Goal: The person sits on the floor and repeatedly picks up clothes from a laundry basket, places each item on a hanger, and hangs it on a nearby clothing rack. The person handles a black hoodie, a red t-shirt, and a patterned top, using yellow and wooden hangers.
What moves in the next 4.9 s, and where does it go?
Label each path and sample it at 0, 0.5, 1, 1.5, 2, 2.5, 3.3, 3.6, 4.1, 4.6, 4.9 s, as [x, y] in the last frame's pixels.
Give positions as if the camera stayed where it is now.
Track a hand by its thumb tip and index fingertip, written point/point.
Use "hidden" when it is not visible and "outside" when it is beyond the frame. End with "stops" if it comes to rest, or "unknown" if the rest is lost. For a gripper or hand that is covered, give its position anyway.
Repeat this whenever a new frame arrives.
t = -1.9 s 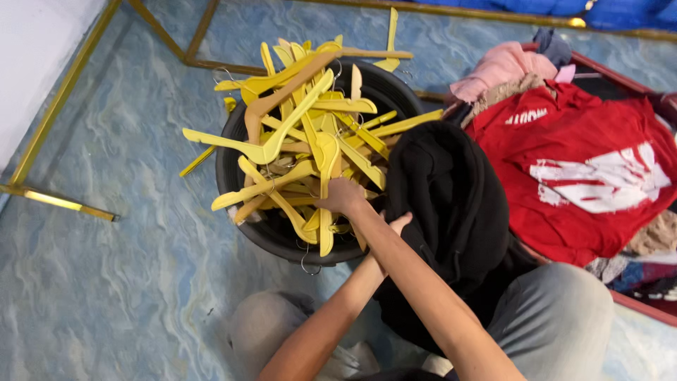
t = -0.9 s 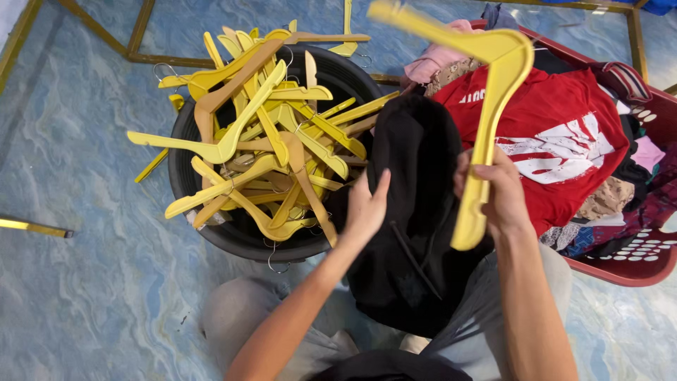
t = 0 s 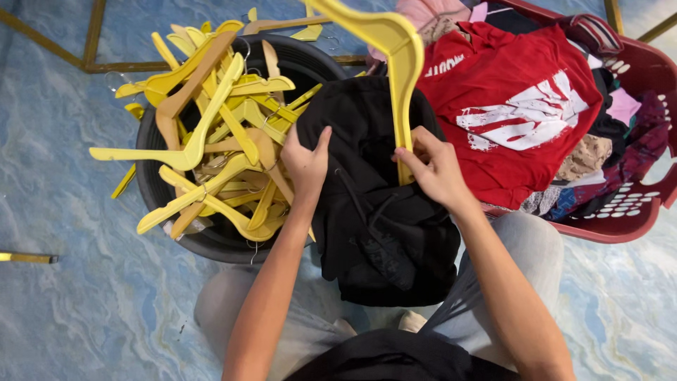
black hoodie: [379, 201] [370, 181] [369, 175] [371, 177] [388, 182] [396, 182] [392, 180] [386, 177] [384, 183] [381, 185] [382, 191]
yellow hanger: [400, 44] [428, 50] [427, 64] [396, 67] [358, 106] [334, 100] [348, 118] [330, 104] [333, 140] [357, 147] [367, 154]
left hand: [329, 127]/[307, 116] [404, 222]/[395, 205] [386, 189]/[379, 181] [400, 212]/[387, 197] [401, 189]/[363, 124] [389, 171]/[345, 114] [386, 175]/[375, 144] [379, 159]/[367, 143] [367, 157]/[367, 147] [370, 160]/[360, 136] [316, 140]/[320, 151]
right hand: [398, 148]/[402, 150] [406, 138]/[406, 140] [402, 167]/[401, 139] [396, 162]/[399, 149] [395, 174]/[395, 168] [434, 209]/[444, 192] [400, 183]/[405, 162] [400, 195]/[404, 143] [402, 179]/[405, 158] [419, 192]/[400, 153] [415, 193]/[409, 154]

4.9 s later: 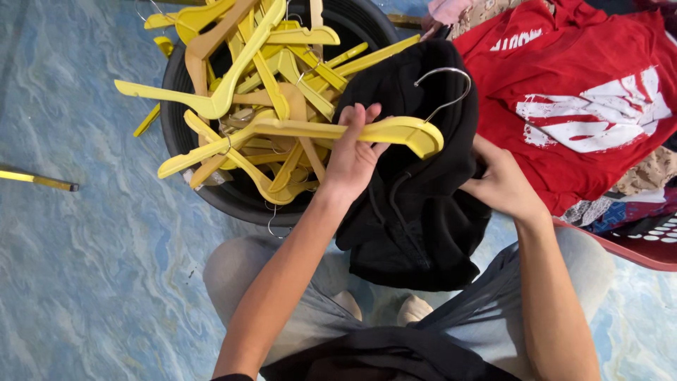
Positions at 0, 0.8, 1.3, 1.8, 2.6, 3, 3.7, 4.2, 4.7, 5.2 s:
black hoodie: [418, 175] [424, 168] [424, 166] [431, 168] [436, 166] [437, 159] [435, 167] [450, 174] stops
yellow hanger: [407, 132] [397, 169] [391, 156] [394, 151] [397, 152] [401, 162] [395, 175] [401, 174] [408, 173] hidden
left hand: [353, 111]/[355, 123] [390, 151]/[378, 164] [380, 136]/[408, 148] [389, 143]/[359, 120] [375, 143]/[337, 124] [380, 135]/[372, 122] [387, 141]/[379, 129] [414, 170]/[407, 148] [395, 165]/[361, 149] [434, 176]/[420, 150]
right hand: [453, 180]/[453, 137] [458, 177]/[498, 106] [462, 157]/[472, 121] [470, 150]/[480, 116] [407, 175]/[412, 153] [411, 173]/[406, 161] [504, 166]/[528, 167] [531, 156]/[545, 169] [561, 151]/[568, 166] [561, 161]/[570, 179]

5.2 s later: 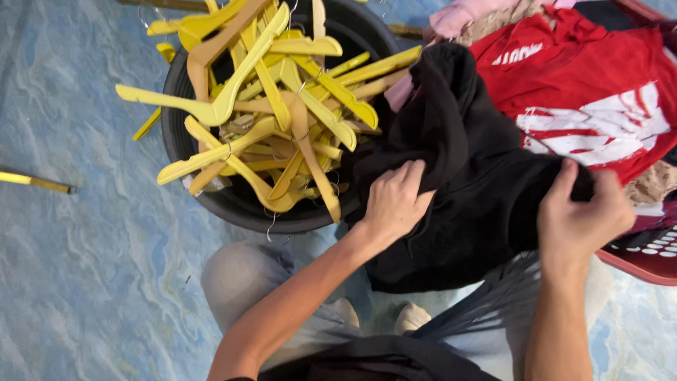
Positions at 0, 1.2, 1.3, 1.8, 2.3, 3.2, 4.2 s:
black hoodie: [455, 180] [465, 181] [460, 180] [457, 186] [458, 190] [450, 162] [446, 185]
yellow hanger: hidden [457, 181] [455, 182] [479, 188] [489, 186] [465, 178] [481, 181]
left hand: [438, 186]/[425, 160] [384, 145]/[380, 134] [388, 149]/[385, 139] [399, 162]/[403, 142] [401, 192]/[413, 202] [418, 129]/[425, 121] [370, 175]/[391, 160]
right hand: [569, 177]/[578, 195] [440, 185]/[451, 176] [439, 185]/[452, 178] [460, 192]/[466, 190] [468, 190]/[471, 186] [445, 185]/[449, 168] [462, 179]/[466, 177]

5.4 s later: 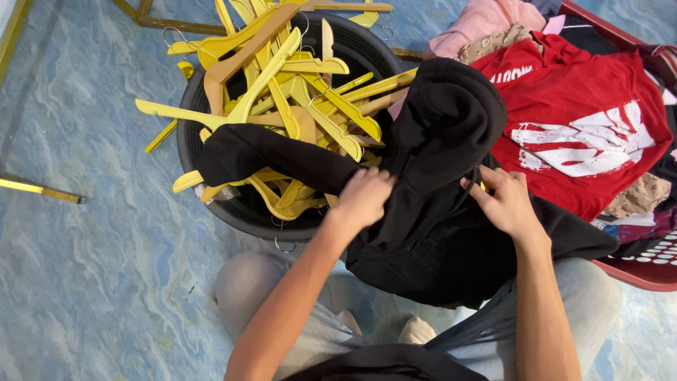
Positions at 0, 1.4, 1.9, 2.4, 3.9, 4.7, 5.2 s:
black hoodie: [439, 196] [439, 188] [441, 191] [441, 181] [433, 180] [435, 184] [438, 185]
yellow hanger: [482, 186] hidden [453, 206] hidden hidden [491, 184] [509, 179]
left hand: [377, 199]/[394, 179] [447, 183]/[430, 149] [418, 183]/[409, 170] [465, 194]/[459, 168] [406, 198]/[374, 186] [414, 190]/[388, 180] [382, 196]/[366, 168]
right hand: [465, 185]/[468, 184] [448, 213]/[438, 190] [523, 216]/[538, 215] [490, 173]/[501, 186] [538, 176]/[556, 163] [492, 178]/[478, 172] [510, 158]/[497, 169]

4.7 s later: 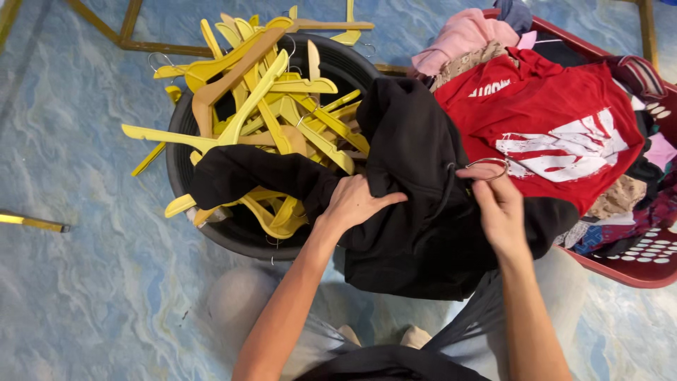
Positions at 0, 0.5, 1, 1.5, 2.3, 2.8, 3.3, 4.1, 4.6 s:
black hoodie: [423, 190] [427, 191] [456, 102] hidden hidden hidden hidden hidden hidden
yellow hanger: [476, 188] [492, 183] [623, 91] hidden hidden hidden hidden hidden hidden
left hand: [404, 197]/[378, 189] [373, 204]/[357, 178] [375, 156]/[345, 113] unknown
right hand: [477, 182]/[463, 177] [492, 163]/[481, 174] [650, 61]/[621, 85] unknown

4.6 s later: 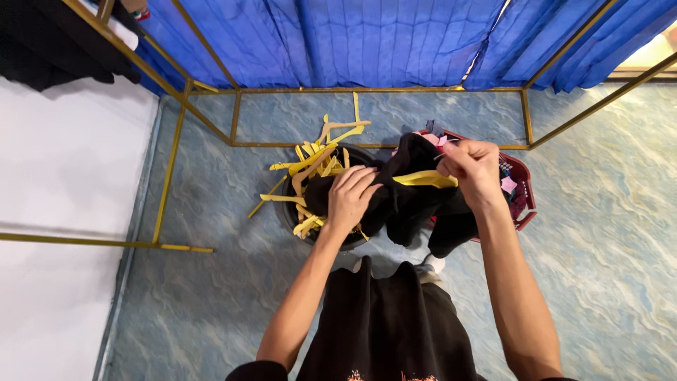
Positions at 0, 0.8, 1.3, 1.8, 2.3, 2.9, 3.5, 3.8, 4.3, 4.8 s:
black hoodie: [402, 201] [403, 220] [410, 208] [411, 220] [412, 215] [402, 208] [359, 194] [332, 203] [274, 185] [213, 196]
yellow hanger: [428, 180] [411, 200] [407, 189] [410, 197] [403, 189] [403, 175] [386, 144] [356, 158] [276, 150] [213, 156]
left hand: [381, 182]/[376, 167] [407, 206]/[406, 197] [407, 195]/[400, 187] [409, 201]/[409, 190] [403, 195]/[391, 194] [396, 178]/[391, 175] [321, 173]/[312, 142] [289, 175]/[284, 154] [248, 175]/[219, 137] [191, 174]/[171, 162]
right hand: [449, 145]/[468, 170] [393, 152]/[413, 173] [439, 132]/[417, 154] [407, 166]/[422, 184] [427, 199]/[425, 153] [441, 198]/[439, 165] [402, 169]/[415, 158] [371, 182]/[383, 163] [302, 174]/[315, 160] [221, 184]/[232, 148]

